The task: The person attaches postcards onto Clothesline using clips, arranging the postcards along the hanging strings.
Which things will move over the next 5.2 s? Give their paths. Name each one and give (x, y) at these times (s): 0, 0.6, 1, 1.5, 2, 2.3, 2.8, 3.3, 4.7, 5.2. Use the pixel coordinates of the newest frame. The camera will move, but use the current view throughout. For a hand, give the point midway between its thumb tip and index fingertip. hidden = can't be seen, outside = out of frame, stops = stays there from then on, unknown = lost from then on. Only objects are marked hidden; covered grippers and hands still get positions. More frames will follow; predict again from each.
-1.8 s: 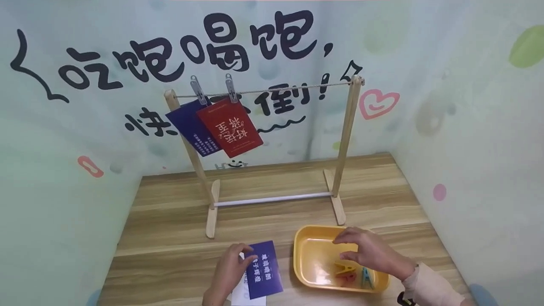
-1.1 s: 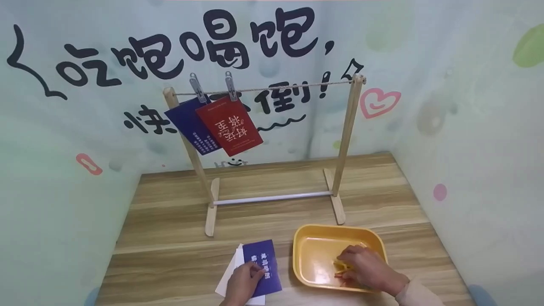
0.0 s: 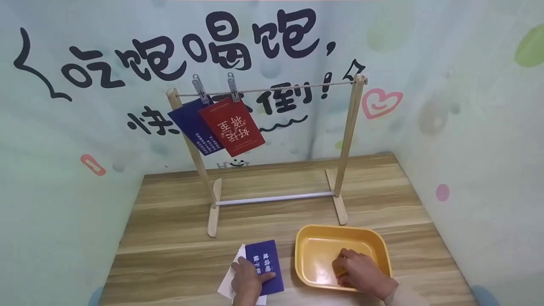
blue postcard with large white characters: (264, 269) (263, 274) (259, 276) (259, 277) (260, 277) (259, 277) (261, 276) (261, 275) (270, 246) (275, 225)
yellow clip: (337, 267) (337, 266) (336, 268) (338, 270) (336, 270) (335, 262) (336, 258) (334, 251) (329, 230) (328, 204)
left hand: (258, 264) (251, 266) (247, 268) (246, 269) (247, 269) (247, 269) (248, 268) (249, 267) (259, 241) (263, 222)
right hand: (335, 271) (339, 270) (337, 266) (337, 268) (332, 270) (333, 259) (330, 258) (330, 254) (324, 228) (325, 199)

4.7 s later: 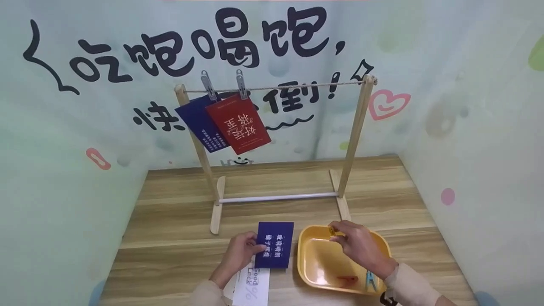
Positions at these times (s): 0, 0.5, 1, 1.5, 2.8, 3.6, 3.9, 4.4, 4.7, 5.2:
blue postcard with large white characters: (274, 245) (279, 224) (278, 211) (276, 200) (271, 161) (266, 139) (263, 132) (262, 121) stops
yellow clip: (333, 230) (334, 205) (332, 194) (328, 180) (302, 127) (286, 102) (280, 96) (281, 81) (279, 78) (272, 78)
left hand: (262, 240) (266, 221) (266, 208) (262, 196) (258, 158) (253, 139) (252, 131) (251, 123) stops
right hand: (328, 228) (331, 200) (328, 188) (324, 172) (297, 118) (282, 92) (277, 82) (278, 67) (276, 64) (268, 64)

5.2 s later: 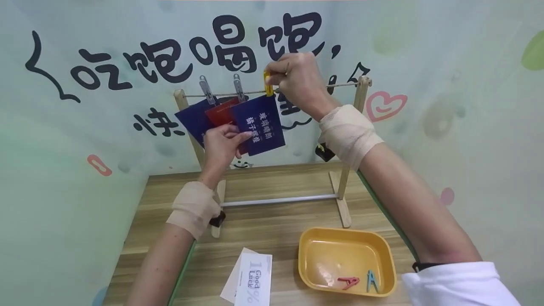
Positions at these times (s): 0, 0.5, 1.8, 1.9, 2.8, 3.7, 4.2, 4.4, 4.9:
left hand: (247, 127) (246, 130) (241, 138) (241, 141) (248, 175) (267, 211) (264, 217) (267, 221) (274, 235)
right hand: (265, 69) (265, 76) (274, 76) (275, 81) (281, 152) (288, 208) (291, 226) (293, 232) (300, 243)

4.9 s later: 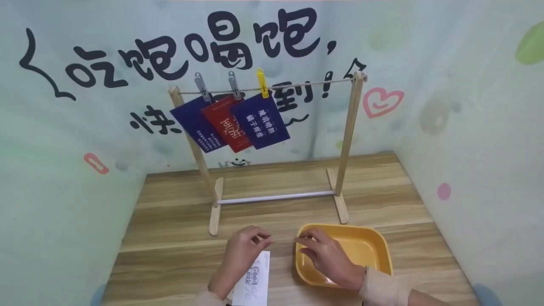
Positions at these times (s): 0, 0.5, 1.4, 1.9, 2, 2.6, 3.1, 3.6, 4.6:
left hand: (271, 231) (276, 248) (268, 264) (255, 267) (254, 269) (247, 269) stops
right hand: (297, 239) (306, 248) (321, 258) (334, 273) (335, 274) (336, 274) (335, 272) (331, 273) (331, 274)

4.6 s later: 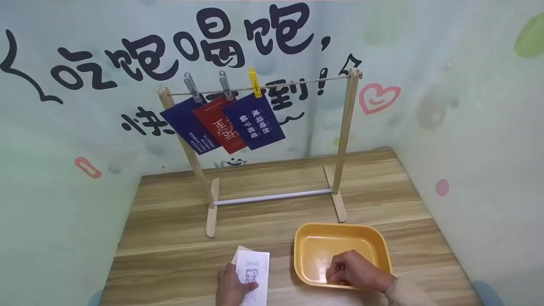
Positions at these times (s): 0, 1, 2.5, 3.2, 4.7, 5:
white Good Luck postcard: (252, 277) (256, 279) (272, 226) (278, 199) (279, 135) (279, 129)
red clip: (332, 277) (335, 275) (329, 212) (319, 176) (296, 97) (296, 87)
left hand: (244, 271) (246, 270) (258, 219) (263, 192) (264, 131) (266, 123)
right hand: (329, 274) (330, 273) (322, 205) (315, 169) (293, 87) (295, 75)

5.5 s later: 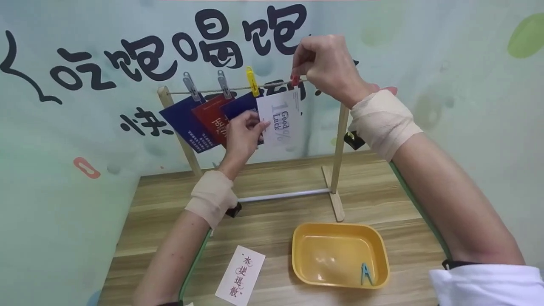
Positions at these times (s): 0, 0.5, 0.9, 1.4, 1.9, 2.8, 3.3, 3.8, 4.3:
left hand: (266, 115) (262, 112) (264, 115) (264, 116) (263, 122) (254, 151) (252, 169) (263, 185) (267, 201)
right hand: (293, 61) (289, 64) (286, 68) (285, 66) (289, 67) (313, 123) (319, 152) (317, 173) (316, 189)

